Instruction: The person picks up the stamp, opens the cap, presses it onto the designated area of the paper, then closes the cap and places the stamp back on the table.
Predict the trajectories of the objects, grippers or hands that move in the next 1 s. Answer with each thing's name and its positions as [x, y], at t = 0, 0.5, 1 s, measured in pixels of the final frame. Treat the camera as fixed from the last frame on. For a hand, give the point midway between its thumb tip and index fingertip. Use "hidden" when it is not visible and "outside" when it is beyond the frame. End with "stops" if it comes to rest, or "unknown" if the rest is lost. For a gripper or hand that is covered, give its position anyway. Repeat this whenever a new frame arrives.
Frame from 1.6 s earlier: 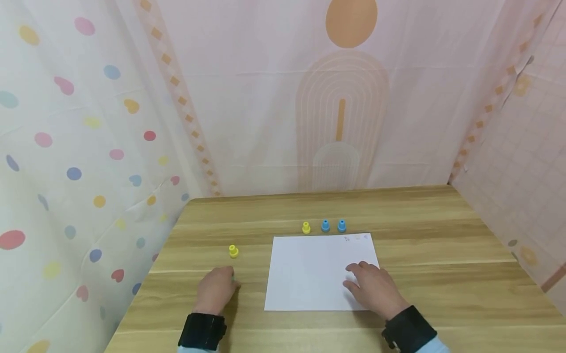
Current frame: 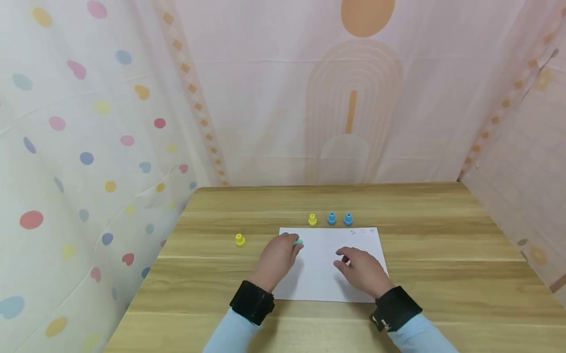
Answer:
green stamp: [299, 242] [321, 246] [326, 251]
left hand: [288, 244] [310, 247] [317, 252]
right hand: [322, 258] [316, 248] [316, 246]

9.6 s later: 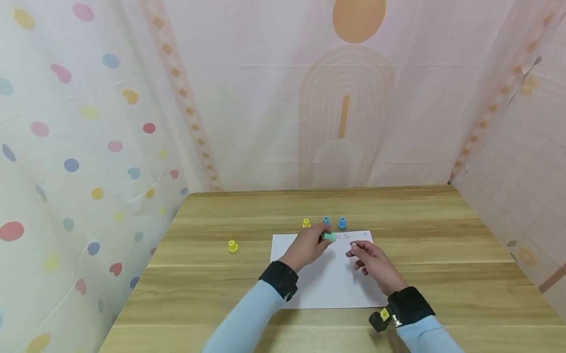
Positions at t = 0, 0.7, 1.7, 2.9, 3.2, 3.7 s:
green stamp: [329, 236] [334, 244] [334, 246] [327, 239] [323, 237] [307, 232]
left hand: [318, 237] [322, 244] [323, 248] [316, 240] [310, 235] [296, 233]
right hand: [339, 245] [332, 242] [325, 246] [329, 244] [329, 250] [332, 261]

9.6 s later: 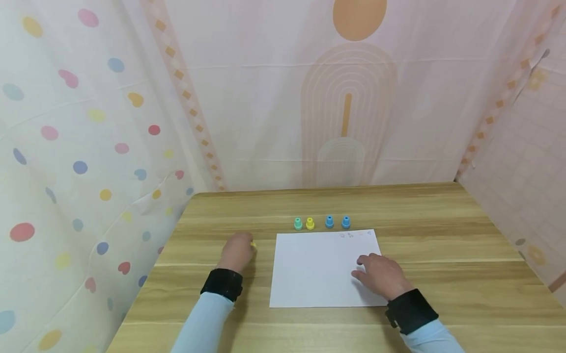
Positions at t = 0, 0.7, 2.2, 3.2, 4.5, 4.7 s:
yellow stamp: [253, 244] [272, 245] [319, 255] [331, 262] [326, 252] [326, 249]
clear cap of yellow stamp: hidden hidden hidden [338, 261] [347, 253] [349, 252]
left hand: [240, 244] [261, 246] [307, 256] [320, 264] [316, 253] [315, 251]
right hand: [342, 269] [342, 269] [326, 258] [321, 256] [333, 252] [334, 253]

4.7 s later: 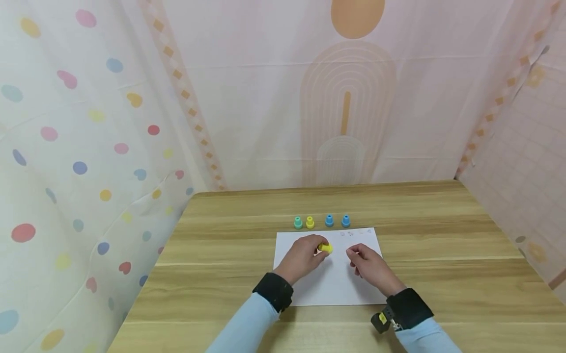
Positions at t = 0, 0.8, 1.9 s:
yellow stamp: [325, 248] [325, 240] [334, 233]
left hand: [315, 250] [314, 241] [322, 233]

